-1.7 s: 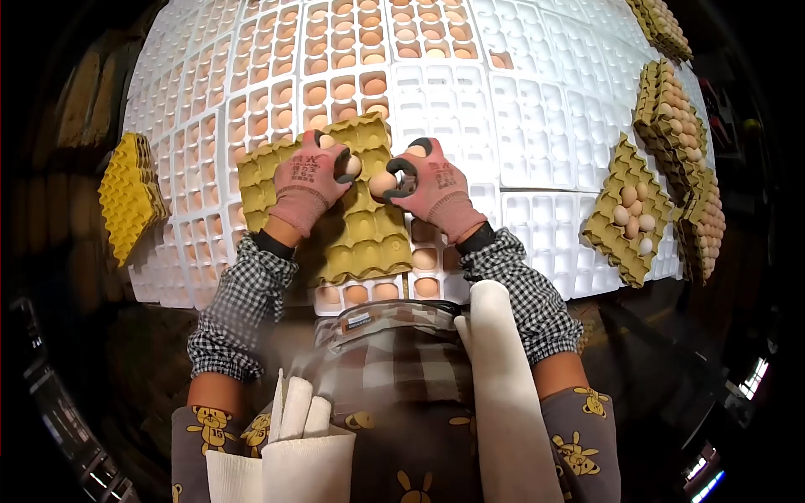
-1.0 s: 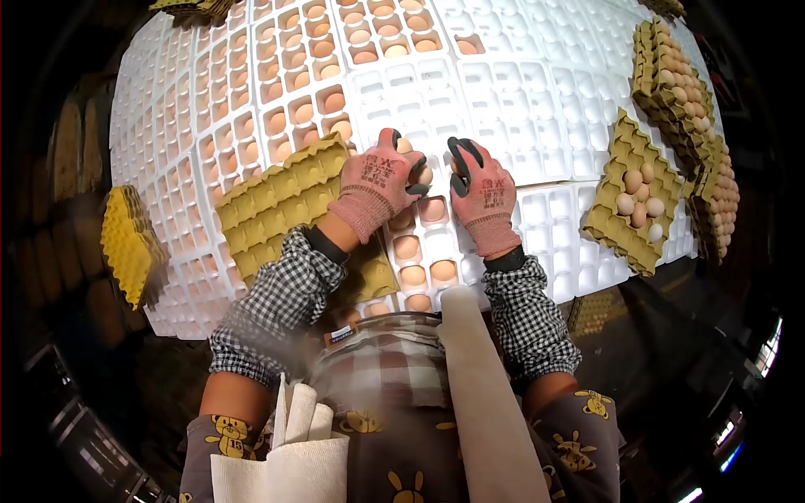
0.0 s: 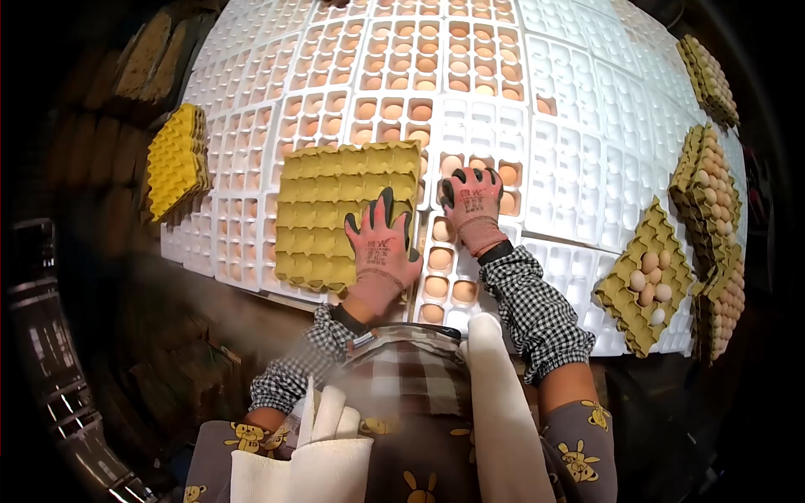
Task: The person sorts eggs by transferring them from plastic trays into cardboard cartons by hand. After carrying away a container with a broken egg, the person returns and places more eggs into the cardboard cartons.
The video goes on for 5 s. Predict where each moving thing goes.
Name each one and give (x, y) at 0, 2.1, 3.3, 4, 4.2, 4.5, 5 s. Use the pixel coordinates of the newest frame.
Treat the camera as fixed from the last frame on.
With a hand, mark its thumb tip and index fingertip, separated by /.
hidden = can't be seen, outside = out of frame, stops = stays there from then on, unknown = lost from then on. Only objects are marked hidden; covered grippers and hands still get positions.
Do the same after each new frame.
empty cardboard egg tray: (346, 216) (176, 160) stops
cardboard tray with a few mixed eggs: (648, 279) (648, 279) (304, 202) (352, 214) stops
partly filled cardboard egg tray: (708, 182) (708, 182) (708, 182) (703, 195) (704, 196) (721, 210) (674, 287)
full cardboard egg tray: hidden hidden hidden (708, 203) (710, 202) (729, 215) (682, 294)
white egg: hidden (730, 232) (730, 232) (723, 228) (724, 228) (741, 247) (696, 318)
pale brown egg: hidden (733, 243) (733, 243) (732, 240) (733, 240) (749, 255) (702, 322)
brown egg: hidden hidden hidden (699, 132) (700, 133) (709, 141) (663, 221)
brown egg: hidden hidden hidden (697, 141) (698, 142) (709, 160) (660, 245)
brown egg: hidden hidden hidden (695, 153) (697, 154) (711, 182) (656, 274)
left hand: (420, 258)/(402, 215) (599, 356)/(601, 318) (272, 265)/(283, 251) (694, 166)/(691, 143) (695, 162)/(688, 143) (711, 200)/(705, 177) (660, 282)/(659, 263)
right hand: (447, 206)/(453, 186) (679, 445)/(681, 428) (673, 268)/(673, 244) (732, 215)/(722, 209) (736, 219)/(726, 209) (752, 233)/(744, 218) (710, 296)/(708, 278)

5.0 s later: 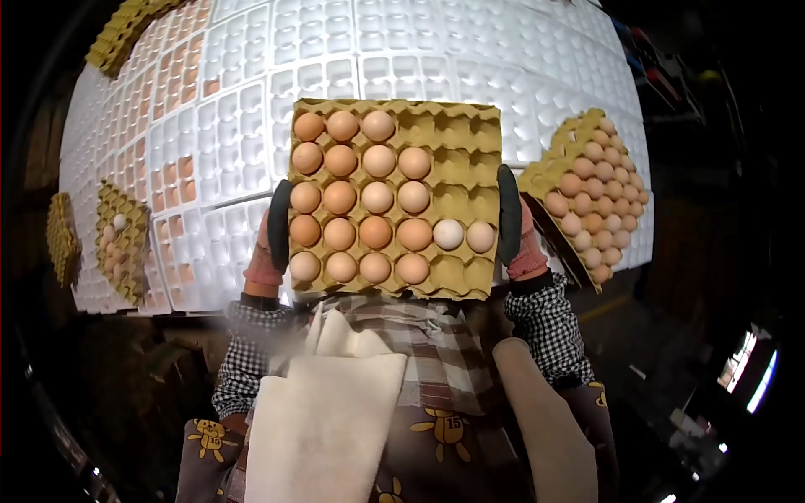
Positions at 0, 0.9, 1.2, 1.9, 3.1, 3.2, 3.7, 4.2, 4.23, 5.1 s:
white egg: (448, 234) (439, 239) (229, 285) (271, 218) hidden hidden hidden hidden hidden hidden
brown egg: (307, 157) (309, 156) (309, 156) (309, 156) (309, 156) (309, 156) (309, 156) (268, 154) (264, 155) (272, 170)
brown egg: (304, 196) (306, 195) (306, 195) (306, 195) (306, 195) (306, 195) (309, 193) (352, 167) (352, 168) (356, 175)
left hand: (297, 206)/(308, 181) (362, 289)/(362, 228) (253, 268)/(258, 242) (298, 248)/(294, 211) (217, 165)/(209, 143) (217, 169)/(212, 146) (220, 166)/(220, 143) (260, 167)/(263, 140) (258, 172)/(262, 142) (248, 163)/(275, 148)
right hand: (502, 189)/(497, 164) (466, 228)/(420, 244) (390, 291)/(390, 251) (343, 256)/(345, 220) (223, 163)/(225, 141) (226, 154)/(233, 133) (307, 221)/(296, 185) (329, 183)/(351, 142) (330, 182)/(353, 142) (342, 183)/(357, 152)

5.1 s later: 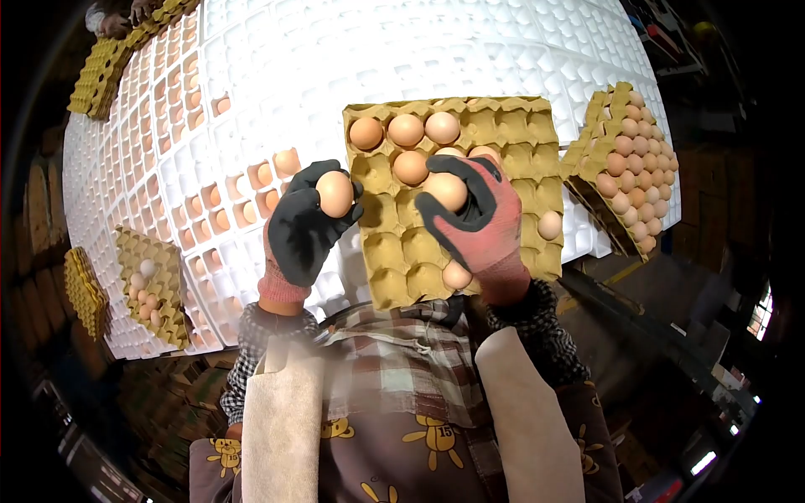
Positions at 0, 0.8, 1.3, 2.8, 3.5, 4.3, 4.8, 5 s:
brown egg: (366, 132) (394, 95) hidden hidden hidden hidden hidden hidden
left hand: (306, 190)/(331, 167) (403, 152)/(404, 115) (242, 162)/(233, 145) (445, 261)/(429, 213) (447, 192)/(451, 151) (186, 199)/(178, 184) (175, 175)/(158, 169) (176, 176)/(168, 167)
right hand: (432, 202)/(441, 166) (482, 120)/(466, 90) (341, 110)/(339, 91) (503, 300)/(510, 260) (508, 259)/(507, 216) (216, 224)/(206, 184) (199, 189)/(194, 148) (206, 241)/(202, 202)

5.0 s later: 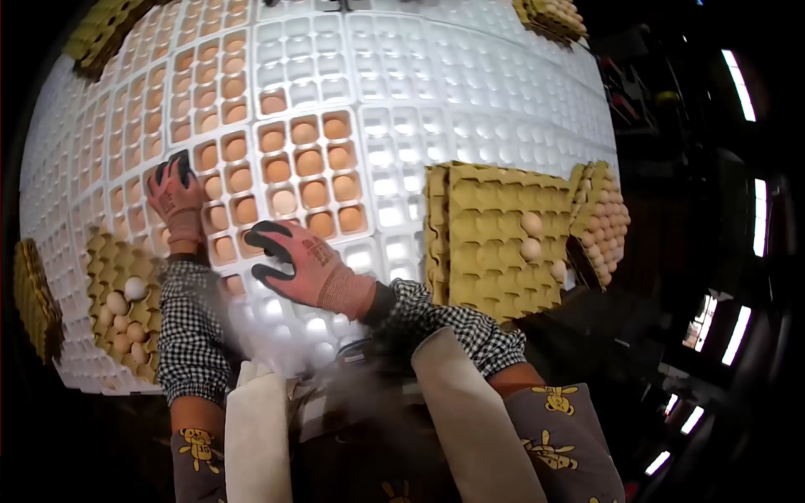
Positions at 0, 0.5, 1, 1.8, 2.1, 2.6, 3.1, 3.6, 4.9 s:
partly filled cardboard egg tray: (506, 239) (506, 239) (506, 239) (506, 239) (506, 239) (505, 230) (560, 111) stops
pale brown egg: (558, 269) (579, 259) (589, 303) hidden hidden hidden hidden hidden hidden
left hand: (188, 174)/(177, 161) (511, 244)/(525, 214) (499, 343)/(495, 316) (252, 329)/(234, 313) (251, 328)/(235, 312) (407, 317)/(418, 297) (453, 327)/(458, 300) (458, 313)/(462, 285) (284, 380)/(271, 365)
right hand: (266, 268)/(266, 219) (591, 266)/(587, 254) (593, 299)/(590, 286) (254, 300)/(247, 264) (400, 357)/(417, 325) (537, 316)/(547, 297) (562, 252)/(568, 226) (509, 306)/(508, 297) (375, 378)/(373, 354)

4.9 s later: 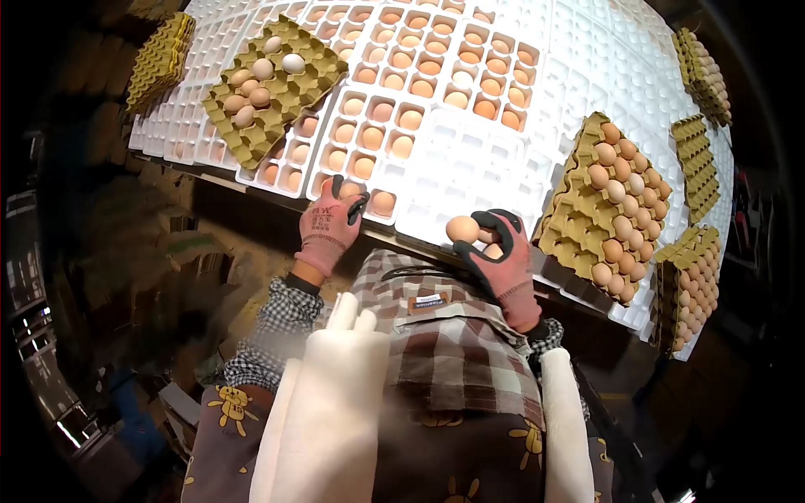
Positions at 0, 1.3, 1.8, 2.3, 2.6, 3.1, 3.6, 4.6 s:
left hand: (362, 215)/(362, 194) (612, 168)/(614, 146) (608, 138)/(619, 126) (518, 165)/(511, 141) (461, 159)/(464, 125) (439, 174)/(447, 140) (614, 264)/(633, 246) (627, 222)/(626, 191)
right hand: (463, 247)/(479, 218) (641, 183)/(641, 171) (652, 153)/(649, 135) (638, 184)/(619, 168) (502, 169)/(511, 142) (488, 197)/(505, 166) (657, 300)/(649, 284) (620, 283)/(634, 253)

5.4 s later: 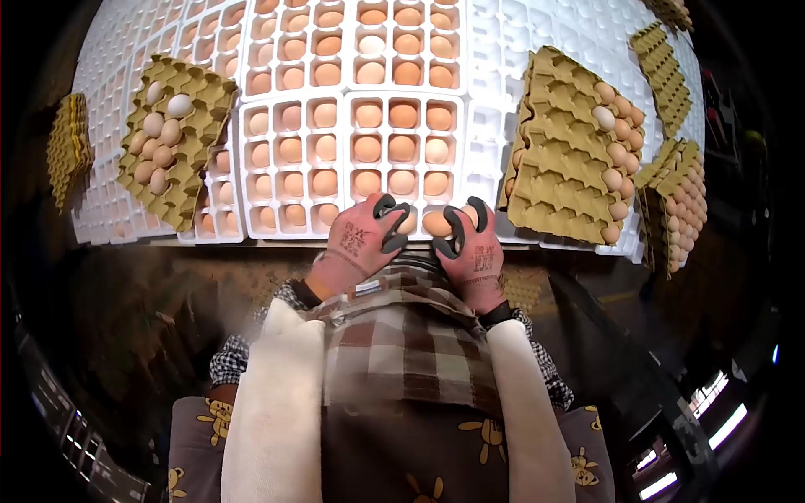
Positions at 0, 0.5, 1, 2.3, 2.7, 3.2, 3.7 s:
white egg: (602, 118) (602, 118) (602, 118) (323, 71) (306, 101) (168, 135) (186, 141)
brown egg: (611, 233) (611, 233) (611, 233) (417, 218) (482, 196) (485, 208) (488, 197)
left hand: (391, 250)/(394, 212) (406, 245)/(422, 218) (456, 214)/(465, 192) (321, 107)/(315, 53) (270, 118)/(316, 97) (169, 141)/(161, 142) (334, 139)/(331, 96)
right hand: (439, 246)/(450, 213) (470, 246)/(485, 226) (538, 267)/(560, 250) (426, 240)/(422, 192) (504, 200)/(468, 177) (495, 213)/(471, 191) (486, 168)/(474, 141)

